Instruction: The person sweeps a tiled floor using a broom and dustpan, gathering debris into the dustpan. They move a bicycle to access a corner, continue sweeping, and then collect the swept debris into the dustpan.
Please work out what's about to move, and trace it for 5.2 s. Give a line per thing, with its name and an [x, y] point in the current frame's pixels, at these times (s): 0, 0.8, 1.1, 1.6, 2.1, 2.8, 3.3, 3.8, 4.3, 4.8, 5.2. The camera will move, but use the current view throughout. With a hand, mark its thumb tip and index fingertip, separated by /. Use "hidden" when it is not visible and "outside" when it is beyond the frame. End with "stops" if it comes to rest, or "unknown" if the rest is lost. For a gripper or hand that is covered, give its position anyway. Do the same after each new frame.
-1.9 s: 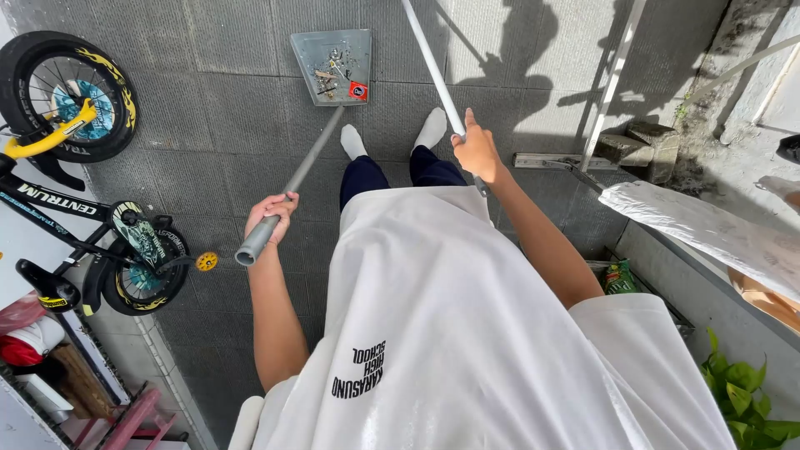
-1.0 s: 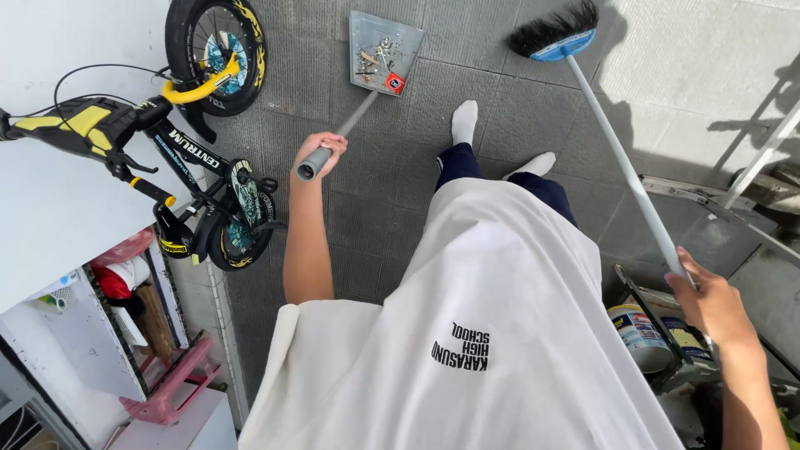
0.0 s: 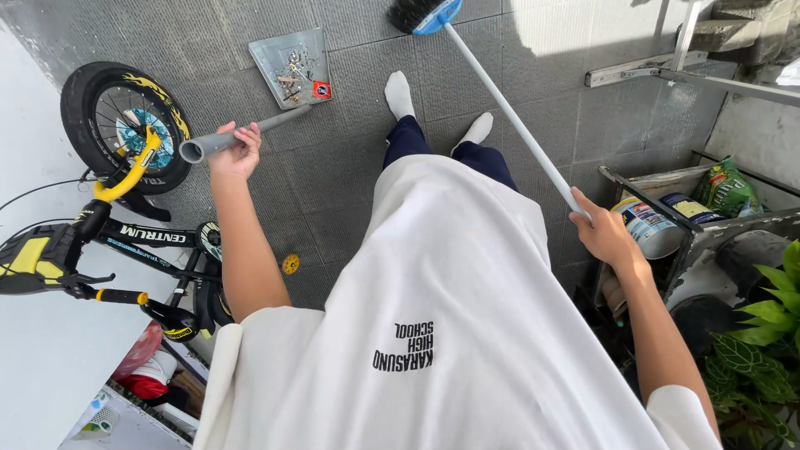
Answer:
broom with blue head and white handle: [500, 100] [614, 171] [611, 149] [584, 153] [612, 201] [636, 243] [664, 273] [638, 276] [678, 266] [685, 181] [687, 219]
left hand: [232, 122]/[248, 128] [411, 155]/[405, 151] [490, 164]/[487, 160] [501, 173]/[497, 172] [520, 184]/[517, 176] [528, 218]/[527, 212] [561, 235]/[558, 232] [563, 228]/[557, 227] [584, 249]/[578, 248] [603, 184]/[596, 184] [605, 200]/[599, 198]
right hand: [576, 215]/[575, 188] [641, 267]/[640, 245] [634, 249]/[631, 228] [582, 236]/[583, 223] [607, 308]/[604, 289] [640, 300]/[639, 284] [652, 356]/[647, 338] [616, 343]/[617, 327] [627, 316]/[629, 306] [624, 219]/[623, 212] [626, 284]/[623, 273]

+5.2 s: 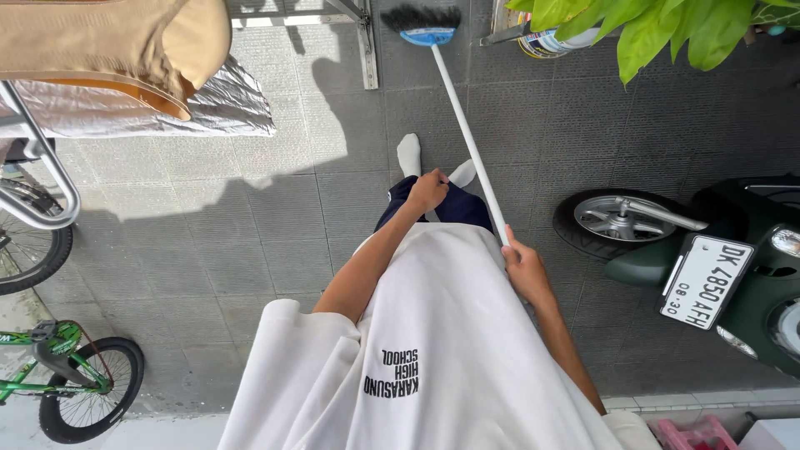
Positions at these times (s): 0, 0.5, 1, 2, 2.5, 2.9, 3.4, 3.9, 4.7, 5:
broom with blue head and white handle: [466, 131] [446, 59] [458, 153] [459, 158] [470, 69] [476, 83] [450, 166] [465, 49] [466, 158] [469, 70]
left hand: [445, 185]/[446, 182] [402, 183]/[404, 180] [458, 210]/[475, 183] [470, 229]/[472, 216] [469, 135]/[483, 112] [457, 158]/[475, 141] [468, 241]/[466, 220] [455, 133]/[470, 101] [473, 212]/[482, 198] [462, 123]/[481, 112]
right hand: [508, 250]/[506, 232] [454, 98]/[456, 84] [493, 232]/[494, 217] [469, 250]/[475, 237] [480, 158]/[489, 139] [465, 160]/[472, 151] [466, 281]/[471, 255] [466, 128]/[457, 108] [493, 275]/[497, 248] [484, 128]/[485, 112]

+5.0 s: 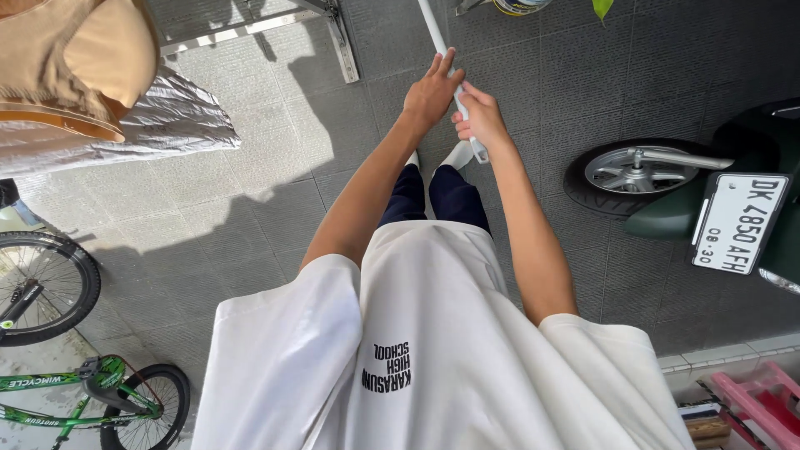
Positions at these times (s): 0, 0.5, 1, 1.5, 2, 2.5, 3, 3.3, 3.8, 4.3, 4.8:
broom with blue head and white handle: [436, 35] [448, 152] [426, 85] [435, 150] [498, 216] [466, 191] [472, 251] [432, 179] [475, 254] [487, 178] [469, 255]
left hand: [440, 94]/[458, 78] [466, 217]/[475, 204] [450, 148]/[455, 132] [453, 200]/[458, 181] [527, 278]/[532, 259] [475, 234]/[484, 216] [492, 305]/[500, 287] [450, 231]/[455, 207] [496, 302]/[504, 282] [465, 255]/[473, 224] [500, 289]/[497, 272]
right hand: [460, 94]/[461, 77] [469, 240]/[479, 221] [468, 195]/[472, 168] [467, 229]/[471, 211] [550, 318]/[550, 291] [483, 259]/[489, 242] [507, 351]/[511, 324] [453, 245]/[459, 225] [513, 350]/[516, 325] [493, 234]/[500, 216] [508, 357]/[512, 328]

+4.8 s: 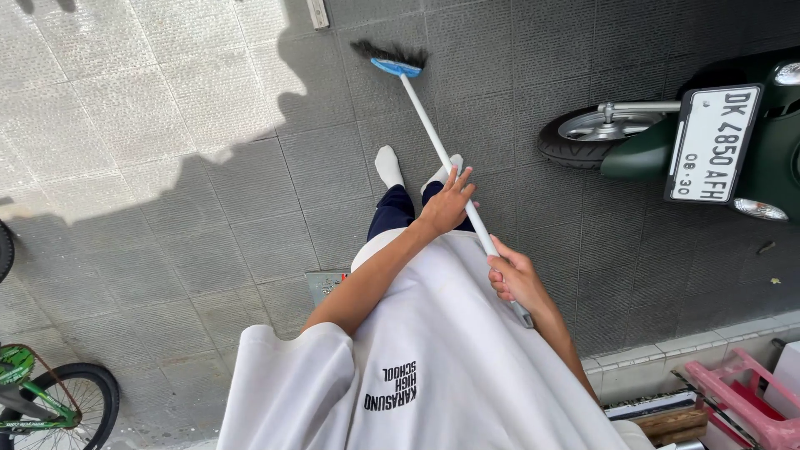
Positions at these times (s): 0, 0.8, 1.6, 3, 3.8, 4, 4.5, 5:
gray long-handled dustpan: [325, 286] [325, 286] [325, 286] [325, 286] [325, 286] [325, 286] [334, 289] [348, 282]
broom with blue head and white handle: [444, 156] [432, 169] [451, 115] [480, 198] [443, 255] [418, 275] [368, 247] [451, 251]
left hand: [478, 205]/[474, 188] [462, 224]/[464, 205] [476, 179]/[477, 156] [482, 231]/[468, 210] [337, 427]/[344, 410] [307, 443]/[327, 413] [342, 394]/[350, 380] [395, 385]/[397, 373]
right hand: [489, 259]/[492, 234] [474, 246]/[477, 228] [483, 185]/[485, 170] [559, 260]/[550, 231] [516, 293]/[506, 259] [515, 322]/[502, 285] [431, 266]/[425, 243] [546, 290]/[541, 262]

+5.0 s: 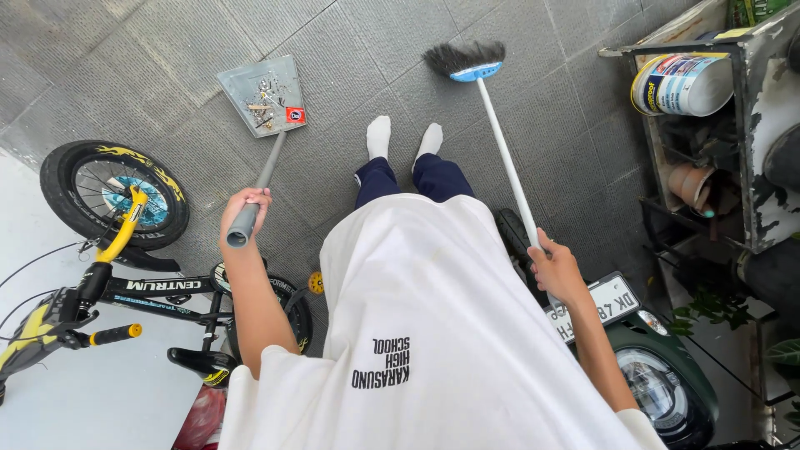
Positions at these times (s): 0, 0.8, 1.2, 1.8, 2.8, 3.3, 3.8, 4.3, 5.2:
gray long-handled dustpan: [265, 96] [324, 101] [379, 104] [417, 114] [460, 72] [471, 52] [478, 45] [473, 48] [429, 138]
broom with blue head and white handle: [505, 154] [537, 135] [603, 145] [510, 118] [609, 140] [606, 140] [593, 124] [591, 129] [635, 124]
left hand: [254, 193]/[258, 191] [343, 210]/[336, 206] [385, 207]/[380, 201] [419, 213]/[414, 207] [476, 236]/[457, 210] [467, 226]/[449, 197] [464, 229]/[450, 196] [461, 225]/[445, 195] [474, 213]/[462, 205]
right hand: [532, 250]/[540, 234] [583, 212]/[580, 196] [647, 242]/[641, 220] [487, 169]/[488, 161] [628, 238]/[625, 221] [612, 247]/[613, 228] [593, 227]/[594, 210] [598, 228]/[598, 213] [636, 194]/[636, 183]

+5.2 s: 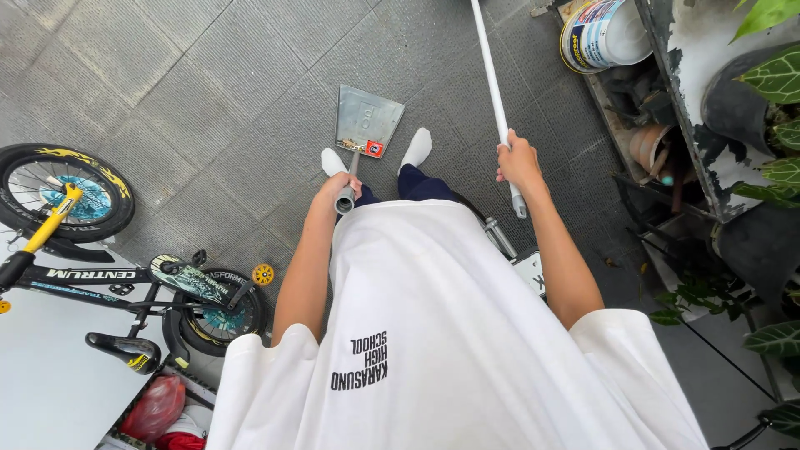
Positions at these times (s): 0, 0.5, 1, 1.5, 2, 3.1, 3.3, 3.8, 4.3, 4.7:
gray long-handled dustpan: [368, 121] [363, 118] [375, 98] [384, 93] [384, 99] [364, 129] [361, 138] [354, 149] [303, 145] [267, 160]
broom with blue head and white handle: [489, 65] [483, 73] [499, 65] [477, 119] [520, 92] [491, 100] [482, 93] [440, 177] [413, 130] [469, 111]
left hand: [361, 185]/[354, 179] [368, 155]/[366, 160] [377, 112]/[377, 104] [377, 100]/[378, 101] [364, 119]/[366, 122] [343, 171]/[341, 174] [342, 184]/[338, 181] [342, 187]/[339, 186] [284, 289]/[290, 285] [287, 301]/[287, 300]
right hand: [502, 146]/[510, 136] [501, 159]/[510, 146] [523, 155]/[527, 134] [536, 202]/[536, 180] [555, 177]/[559, 154] [537, 187]/[537, 164] [525, 181]/[523, 156] [529, 264]/[524, 239] [511, 197]/[499, 179] [558, 134]/[545, 122]

